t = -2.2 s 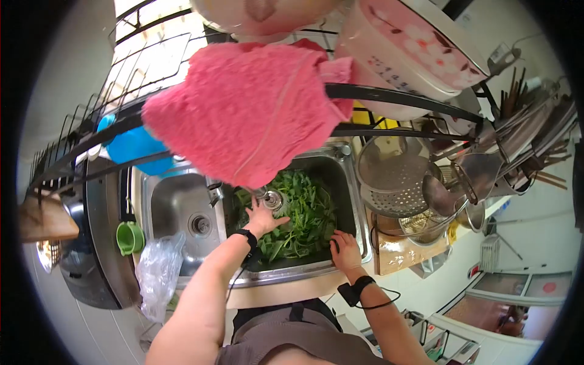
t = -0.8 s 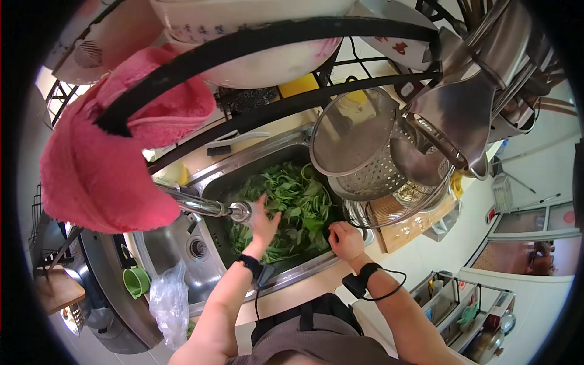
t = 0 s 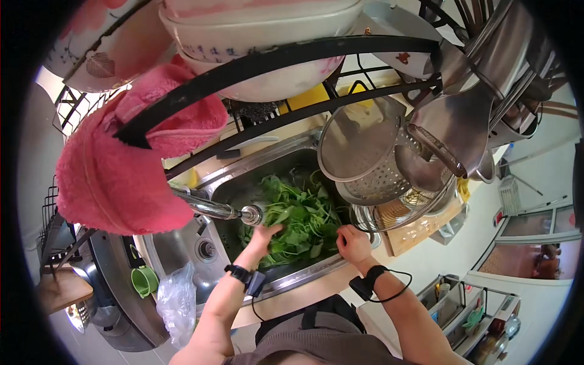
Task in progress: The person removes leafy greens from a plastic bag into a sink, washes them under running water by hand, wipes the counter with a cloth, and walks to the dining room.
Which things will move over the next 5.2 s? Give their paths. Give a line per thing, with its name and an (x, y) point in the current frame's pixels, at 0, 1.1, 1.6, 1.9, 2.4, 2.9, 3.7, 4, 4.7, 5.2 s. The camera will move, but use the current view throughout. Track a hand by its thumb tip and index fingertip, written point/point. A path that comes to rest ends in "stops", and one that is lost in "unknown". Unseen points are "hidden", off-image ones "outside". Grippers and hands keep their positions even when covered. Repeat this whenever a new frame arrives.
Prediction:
leafy greens: (299, 219) (290, 216) (297, 218) (295, 217) (295, 212) (287, 215) (281, 215) (275, 229) stops
left hand: (282, 226)/(280, 212) (267, 220)/(265, 210) (284, 213)/(289, 209) (271, 211)/(271, 215) (279, 236)/(284, 211) (273, 253)/(273, 228) (251, 269)/(251, 265) (250, 271)/(250, 268) (249, 270)/(247, 272) (249, 270)/(246, 271)
right hand: (342, 236)/(342, 234) (342, 238)/(344, 234) (344, 236)/(344, 235) (340, 239)/(344, 234) (340, 238)/(344, 236) (323, 236)/(324, 216) (283, 231)/(283, 214) (277, 214)/(286, 202) (274, 230)/(278, 198) (279, 238)/(282, 224)

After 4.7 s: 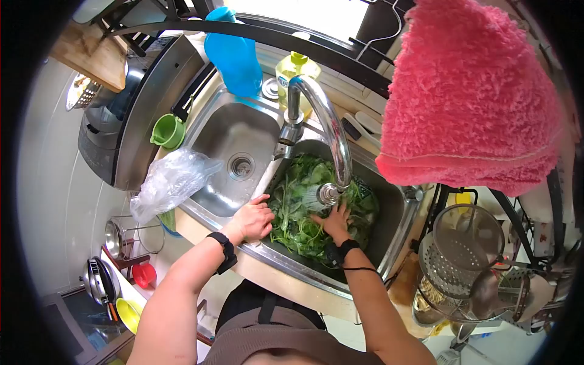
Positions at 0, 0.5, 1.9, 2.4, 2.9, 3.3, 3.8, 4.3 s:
leafy greens: (310, 210) (313, 209) (327, 224) (323, 229) (339, 219) (333, 207) (326, 214) (341, 212)
left hand: (270, 225)/(267, 223) (270, 225)/(267, 223) (319, 190)/(309, 173) (318, 195)/(326, 202) (304, 208)/(309, 191) (317, 220)/(319, 192) (319, 204)/(315, 191) (307, 171)/(317, 178)
right hand: (314, 214)/(340, 197) (308, 224)/(320, 216) (352, 210)/(363, 201) (339, 214)/(341, 206) (361, 233)/(371, 210) (313, 238)/(330, 208) (330, 214)/(344, 201) (365, 220)/(369, 206)

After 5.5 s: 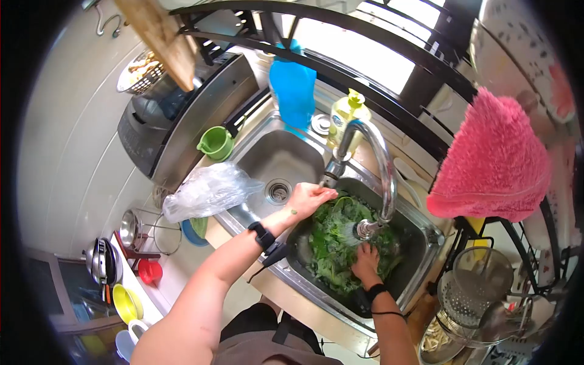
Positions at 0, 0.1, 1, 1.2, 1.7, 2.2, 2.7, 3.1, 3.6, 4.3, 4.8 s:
clear plastic bag with handles: (212, 190) (212, 190) (252, 204) (301, 250) (307, 283) (274, 293) (279, 331) outside outside outside hidden
small clear plastic bag: hidden hidden (183, 205) (183, 205) (190, 184) (244, 254) (277, 364) hidden hidden hidden hidden
left hand: (332, 192)/(333, 192) (334, 177)/(339, 184) (219, 229)/(219, 218) (263, 273)/(268, 263) (189, 181)/(188, 175) (216, 304)/(234, 298) (267, 343)/(282, 345) outside outside outside outside
right hand: (357, 262)/(365, 244) (356, 262)/(364, 249) (344, 298)/(352, 281) (312, 289)/(320, 269) (317, 276)/(321, 267) (268, 288)/(285, 280) outside/(267, 362) outside outside unknown

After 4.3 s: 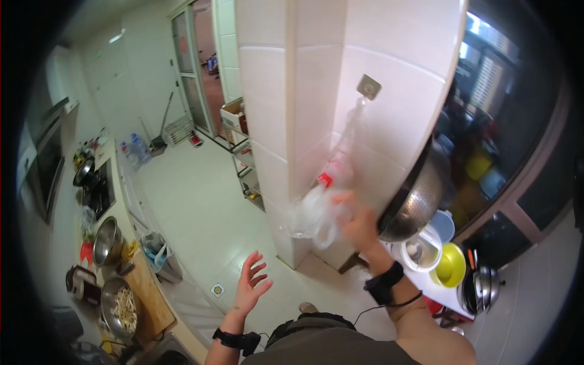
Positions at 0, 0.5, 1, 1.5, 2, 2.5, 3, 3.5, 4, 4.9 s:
dark blue cloth: outside outside outside outside outside outside outside outside outside (170, 341)
left hand: (273, 282)/(260, 257) (249, 295)/(248, 288) (234, 316)/(230, 312) (219, 345)/(216, 342) outside outside outside outside outside outside
right hand: (342, 214)/(335, 201) (336, 184)/(332, 179) (325, 190)/(317, 175) (262, 246)/(251, 238) (198, 339)/(184, 333) (178, 364)/(169, 364) outside outside outside (166, 345)/(173, 337)

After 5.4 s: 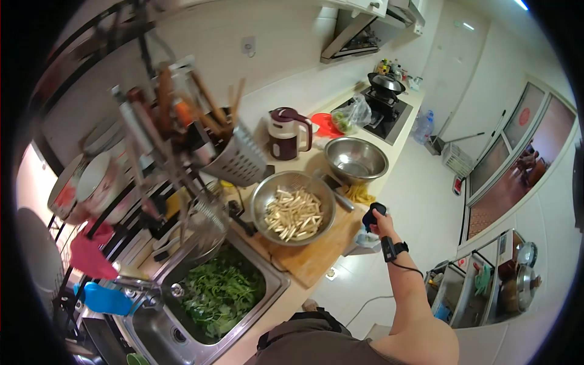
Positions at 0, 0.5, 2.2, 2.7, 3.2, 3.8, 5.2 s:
dark blue cloth: (346, 234) (373, 187) hidden hidden hidden (374, 189) (374, 189)
steel strainer bowl of sliced mushrooms: (293, 209) (293, 209) hidden hidden (328, 136) (350, 148) hidden

